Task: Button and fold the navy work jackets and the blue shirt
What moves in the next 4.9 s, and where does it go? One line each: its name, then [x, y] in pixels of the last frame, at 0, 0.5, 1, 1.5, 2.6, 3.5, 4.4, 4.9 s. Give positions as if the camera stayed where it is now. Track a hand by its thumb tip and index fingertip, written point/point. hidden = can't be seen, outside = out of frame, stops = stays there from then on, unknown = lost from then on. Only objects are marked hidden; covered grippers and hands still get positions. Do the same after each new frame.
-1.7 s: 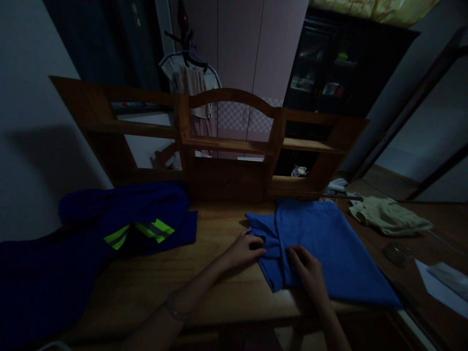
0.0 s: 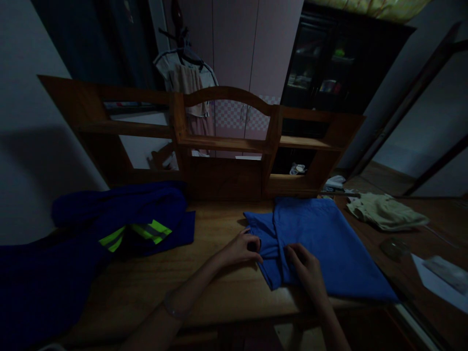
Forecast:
blue work shirt with reflective stripe: [317, 247] [318, 247] [317, 247] [318, 246] [321, 251] [309, 295] [235, 140] [177, 182]
left hand: [266, 264]/[258, 254] [263, 250]/[261, 252] [260, 236]/[261, 247] [262, 237]/[260, 250] [272, 259]/[264, 257] unknown
right hand: [291, 250]/[286, 251] [290, 250]/[286, 252] [290, 250]/[286, 252] [290, 250]/[286, 252] [293, 254]/[288, 255] [305, 210]/[300, 207] unknown

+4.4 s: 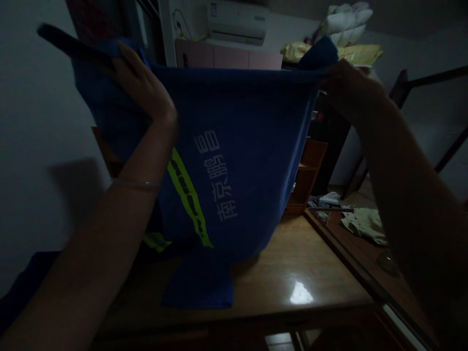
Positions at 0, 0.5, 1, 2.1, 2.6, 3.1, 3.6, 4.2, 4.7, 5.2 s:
blue work shirt with reflective stripe: [223, 166] [186, 189] [206, 265] [248, 269] [248, 268] [249, 265] [246, 262] [251, 253] [251, 257] [252, 257]
left hand: [126, 55]/[119, 43] [122, 122]/[120, 115] [149, 274]/[134, 262] [175, 311]/[194, 282] [211, 245]/[212, 245] [213, 231]/[217, 231] [208, 222]/[216, 212] [217, 232]/[225, 229] stops

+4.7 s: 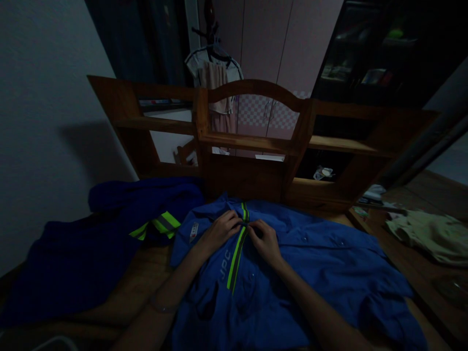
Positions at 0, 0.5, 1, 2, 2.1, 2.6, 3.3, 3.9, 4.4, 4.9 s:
blue work shirt with reflective stripe: [282, 273] [283, 272] [281, 275] [281, 275] [282, 275] [281, 279] [284, 280] [268, 272] stops
left hand: [241, 227]/[245, 225] [241, 228]/[244, 227] [243, 230]/[245, 231] [244, 226]/[246, 226] [242, 223]/[246, 222] [237, 216]/[243, 206] [279, 233]/[276, 231] [259, 240]/[254, 231] [258, 233]/[259, 232] [254, 233]/[258, 233]
right hand: [251, 227]/[247, 228] [252, 226]/[248, 227] [251, 227]/[246, 227] [254, 225]/[250, 224] [253, 226]/[249, 224] [272, 232]/[265, 217] [282, 250]/[279, 225] [263, 244]/[260, 230] [269, 242]/[263, 229] [271, 235]/[264, 232]

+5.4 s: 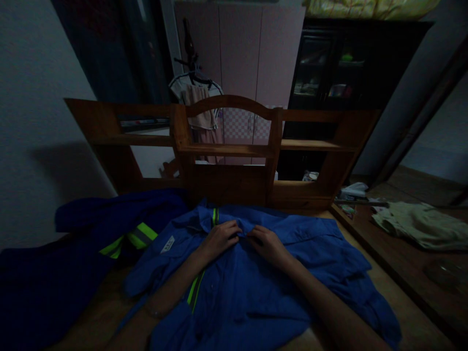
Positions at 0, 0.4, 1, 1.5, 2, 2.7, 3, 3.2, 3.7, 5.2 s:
left hand: [239, 239]/[245, 235] [239, 237]/[245, 236] [239, 237]/[244, 238] [240, 236]/[245, 238] [242, 237]/[248, 237] [236, 235]/[244, 236] [238, 234]/[243, 235] [239, 233]/[243, 234] [211, 210]/[215, 210] [244, 234]/[249, 230]
right hand: [250, 240]/[246, 239] [251, 241]/[247, 237] [251, 237]/[247, 235] [250, 236]/[247, 236] [250, 235]/[253, 238] [250, 235]/[253, 240] [249, 240]/[250, 240] [250, 241]/[250, 240] [255, 232]/[252, 217] [257, 236]/[253, 237]

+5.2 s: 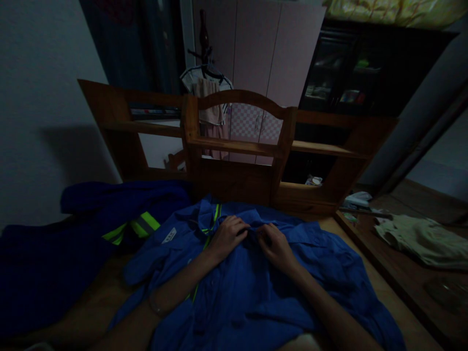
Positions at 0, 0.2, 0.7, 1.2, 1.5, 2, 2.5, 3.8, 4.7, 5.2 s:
left hand: [248, 233]/[253, 229] [247, 233]/[252, 229] [248, 232]/[250, 229] [248, 235]/[250, 233] [250, 240]/[250, 240] stops

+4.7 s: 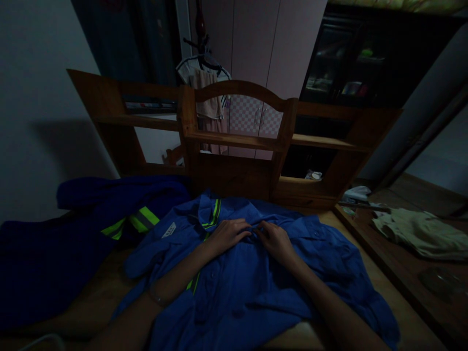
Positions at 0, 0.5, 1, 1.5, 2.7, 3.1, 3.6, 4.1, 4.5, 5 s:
right hand: [257, 230]/[258, 231] [257, 230]/[258, 232] [257, 232]/[256, 231] [253, 240]/[255, 232] [256, 236]/[253, 230] [256, 233]/[250, 228] [258, 230]/[250, 225] [259, 231]/[250, 226] [257, 233]/[250, 227] [256, 236]/[249, 228]

